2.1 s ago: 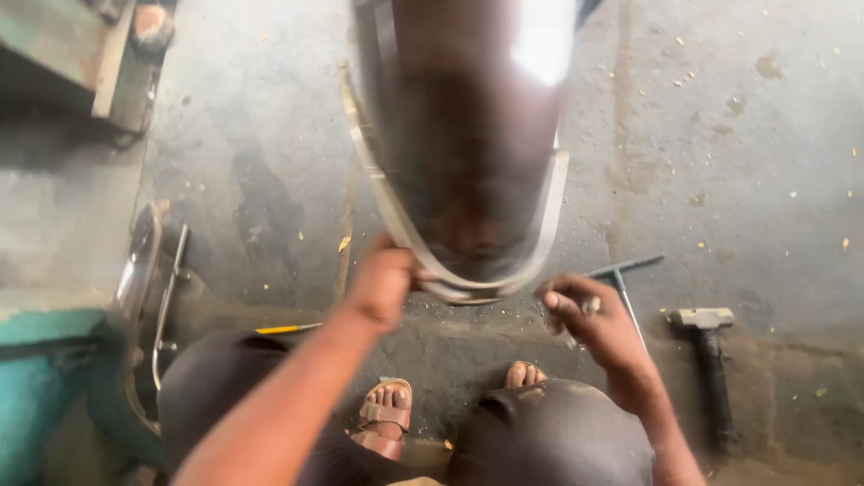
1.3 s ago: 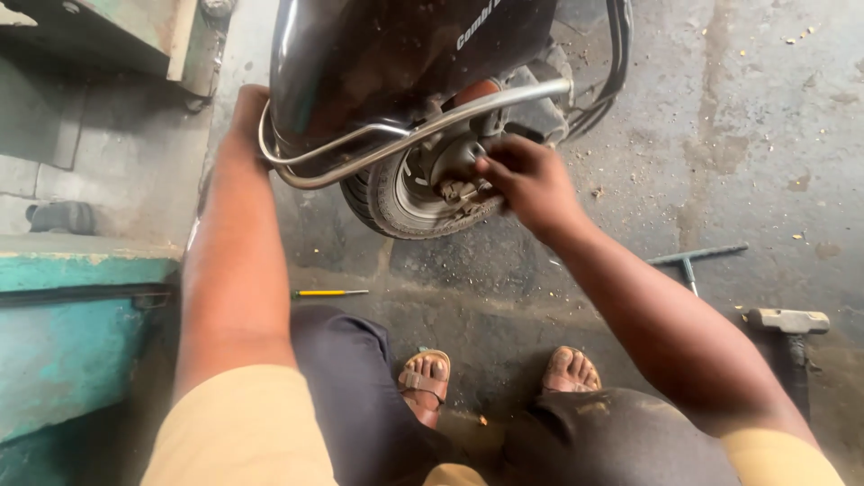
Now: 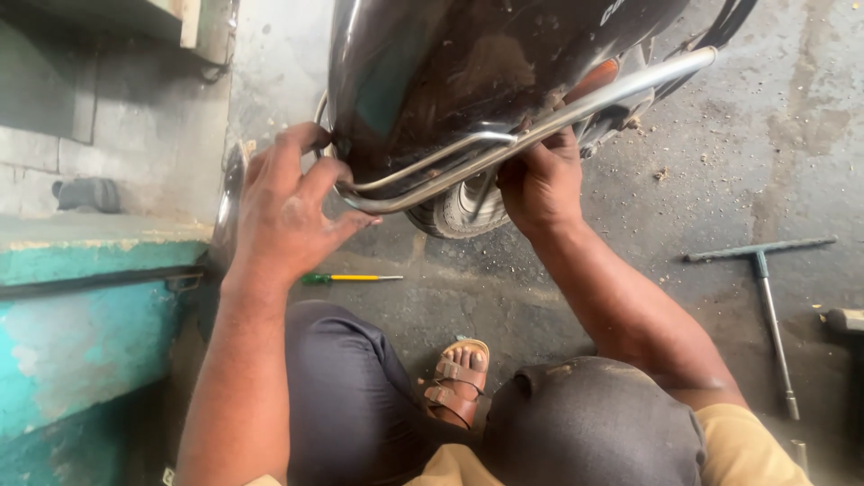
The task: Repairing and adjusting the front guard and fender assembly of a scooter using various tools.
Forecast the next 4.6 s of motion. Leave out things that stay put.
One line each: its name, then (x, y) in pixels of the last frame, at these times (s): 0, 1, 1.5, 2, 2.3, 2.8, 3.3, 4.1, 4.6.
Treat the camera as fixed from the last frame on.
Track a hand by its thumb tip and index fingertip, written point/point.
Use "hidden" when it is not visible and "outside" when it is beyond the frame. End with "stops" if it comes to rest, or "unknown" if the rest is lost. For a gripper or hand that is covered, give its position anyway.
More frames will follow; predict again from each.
dark brown scooter front fender: (466, 68) (468, 58) (461, 53) (461, 55) (459, 57) (462, 55) (461, 62) (461, 54) (441, 62)
chrome tubular fender guard: (432, 182) (429, 175) (422, 171) (421, 171) (421, 172) (426, 174) (427, 179) (424, 174) (408, 179)
steel ring spanner: hidden (480, 225) hidden hidden hidden hidden hidden (422, 233) hidden
left hand: (367, 225)/(342, 181) (382, 221)/(349, 180) (377, 219)/(342, 174) (374, 214)/(343, 171) (371, 218)/(340, 175) (423, 199)/(382, 154) (415, 202)/(388, 119) (414, 199)/(383, 105) (370, 216)/(399, 200)
right hand: (523, 132)/(531, 123) (467, 157)/(450, 155) (456, 158)/(446, 156) (460, 164)/(444, 159) (454, 160)/(443, 159) (430, 181)/(418, 173) (450, 190)/(442, 190) (421, 197)/(426, 182) (461, 171)/(456, 163)

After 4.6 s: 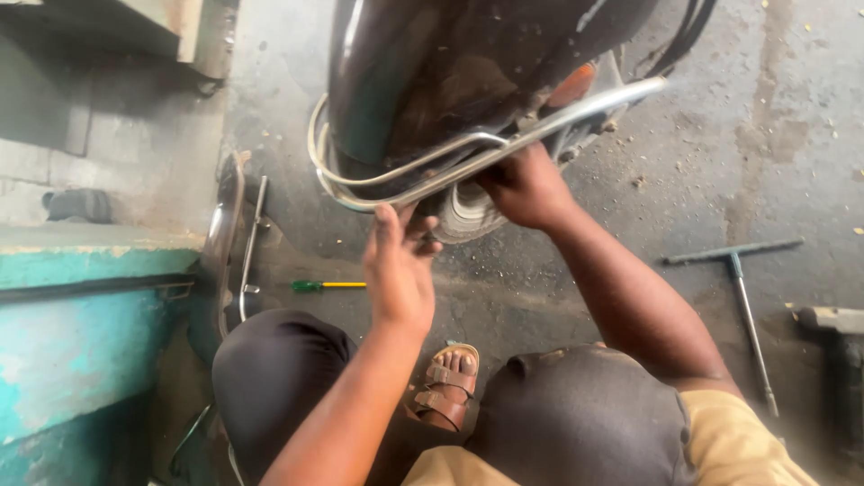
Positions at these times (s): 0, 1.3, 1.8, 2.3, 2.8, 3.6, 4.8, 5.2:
dark brown scooter front fender: (459, 70) (462, 67) (457, 62) (459, 52) (461, 54) (468, 58) (472, 54) (476, 48)
left hand: (390, 213)/(415, 200) (387, 181)/(410, 176) (385, 179)/(420, 179) (391, 180)/(421, 181) (394, 177)/(426, 178) (404, 178)/(432, 185) (407, 175)/(432, 172) (412, 179)/(433, 183)
right hand: (472, 174)/(467, 167) (482, 170)/(482, 156) (445, 206)/(440, 194) (458, 193)/(451, 194) (464, 187)/(462, 186) (459, 197)/(451, 189) (506, 161)/(503, 155) (465, 208)/(463, 186)

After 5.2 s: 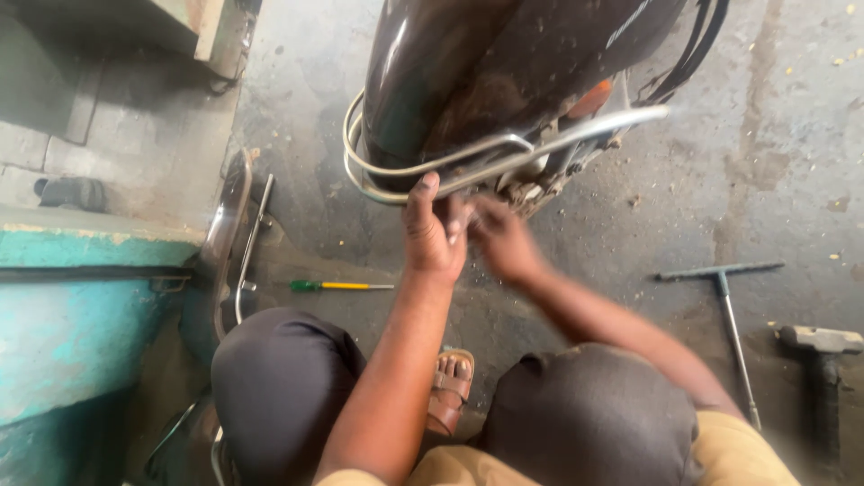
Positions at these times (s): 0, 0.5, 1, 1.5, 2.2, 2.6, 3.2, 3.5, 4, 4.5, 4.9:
dark brown scooter front fender: (497, 70) (494, 84) (496, 75) (488, 80) (494, 79) (493, 80) (490, 78) (490, 86) stops
right hand: (467, 217)/(467, 197) (518, 171)/(513, 168) (469, 211)/(470, 206) (495, 182)/(492, 184) (515, 177)/(513, 172) (486, 208)/(482, 197) (479, 206)/(474, 196) (512, 179)/(509, 176) (519, 175)/(515, 169) (510, 180)/(508, 176) (471, 216)/(466, 210)

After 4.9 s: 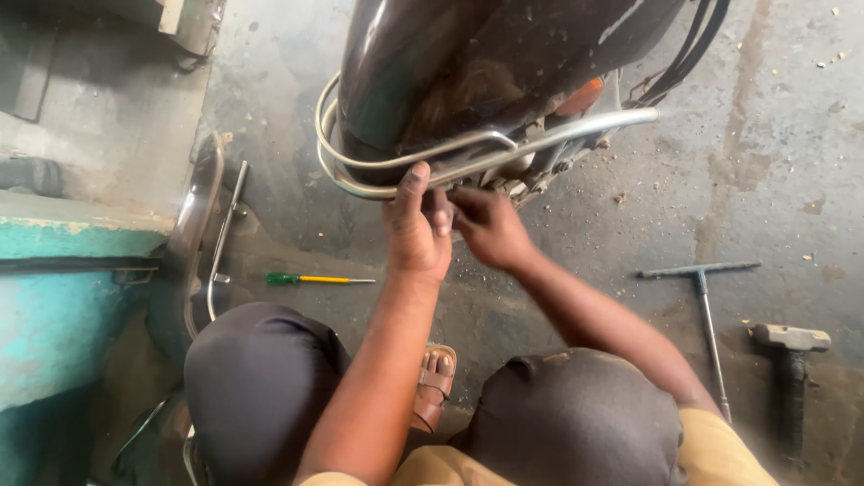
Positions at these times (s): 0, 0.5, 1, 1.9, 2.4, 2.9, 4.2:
right hand: (454, 203)/(449, 196) (496, 160)/(496, 148) (456, 193)/(452, 183) (494, 172)/(489, 170) (455, 196)/(449, 181) (457, 193)/(447, 188) (499, 158)/(499, 154)

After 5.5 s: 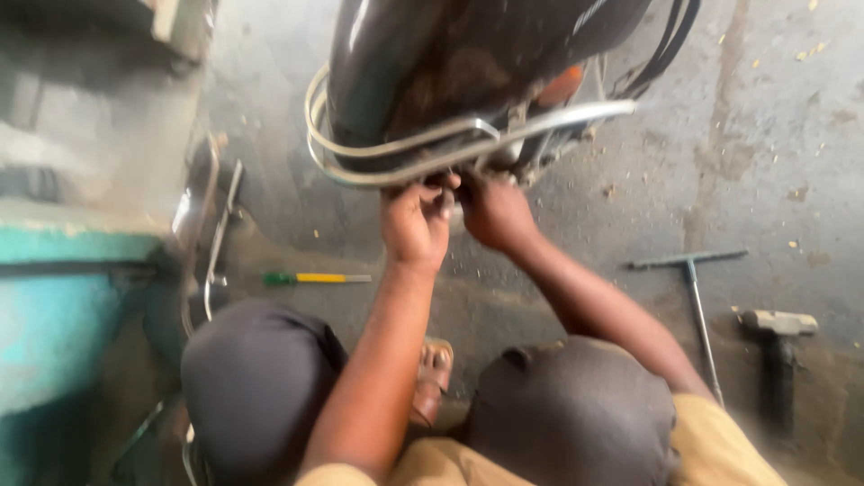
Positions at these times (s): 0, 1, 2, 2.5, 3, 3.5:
dark brown scooter front fender: (462, 61) (497, 61) (515, 38) (636, 21) (660, 5) (676, 1)
chrome tubular fender guard: (416, 162) (433, 147) (494, 202) (612, 208) (639, 206) (658, 212)
steel ring spanner: hidden (540, 266) (492, 266) stops
left hand: (429, 190)/(424, 162) (436, 149)/(448, 140) (417, 202)/(424, 184) (461, 66)/(496, 71) (496, 87)/(524, 83) (485, 64)/(570, 29)
right hand: (461, 191)/(461, 176) (534, 270)/(534, 271) (572, 136)/(554, 108) (741, 102)/(697, 97) (696, 85)/(703, 89) (729, 136)/(726, 136)

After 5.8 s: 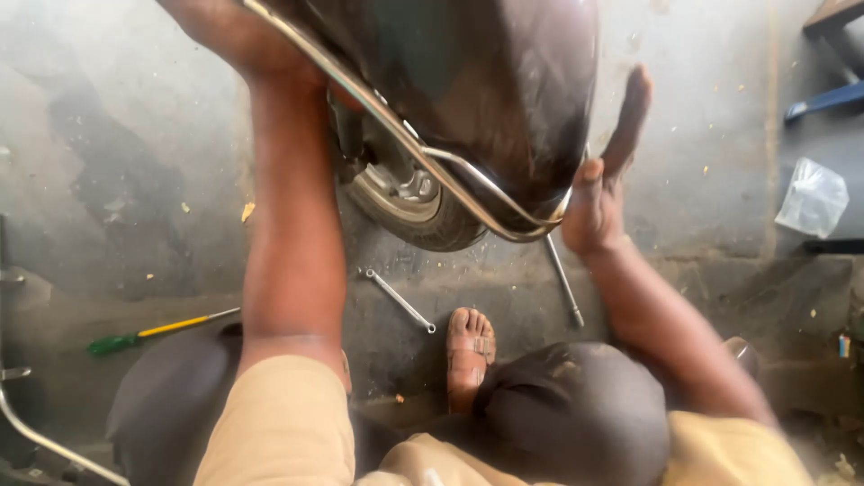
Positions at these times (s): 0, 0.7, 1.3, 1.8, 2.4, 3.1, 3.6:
dark brown scooter front fender: hidden (492, 76) (468, 69) (444, 4) (442, 71) (480, 98) (467, 99)
chrome tubular fender guard: (486, 209) (497, 201) (482, 206) (476, 225) (457, 218) (477, 220) (465, 222)
black-handled hammer: (623, 282) (623, 282) (623, 282) (623, 282) (613, 281) (713, 257) (713, 251)
right hand: (604, 171)/(650, 95) (604, 153)/(656, 93) (593, 173)/(538, 158) (568, 216)/(554, 196) (583, 285)/(620, 270) (685, 267)/(661, 241) (672, 267)/(662, 244)

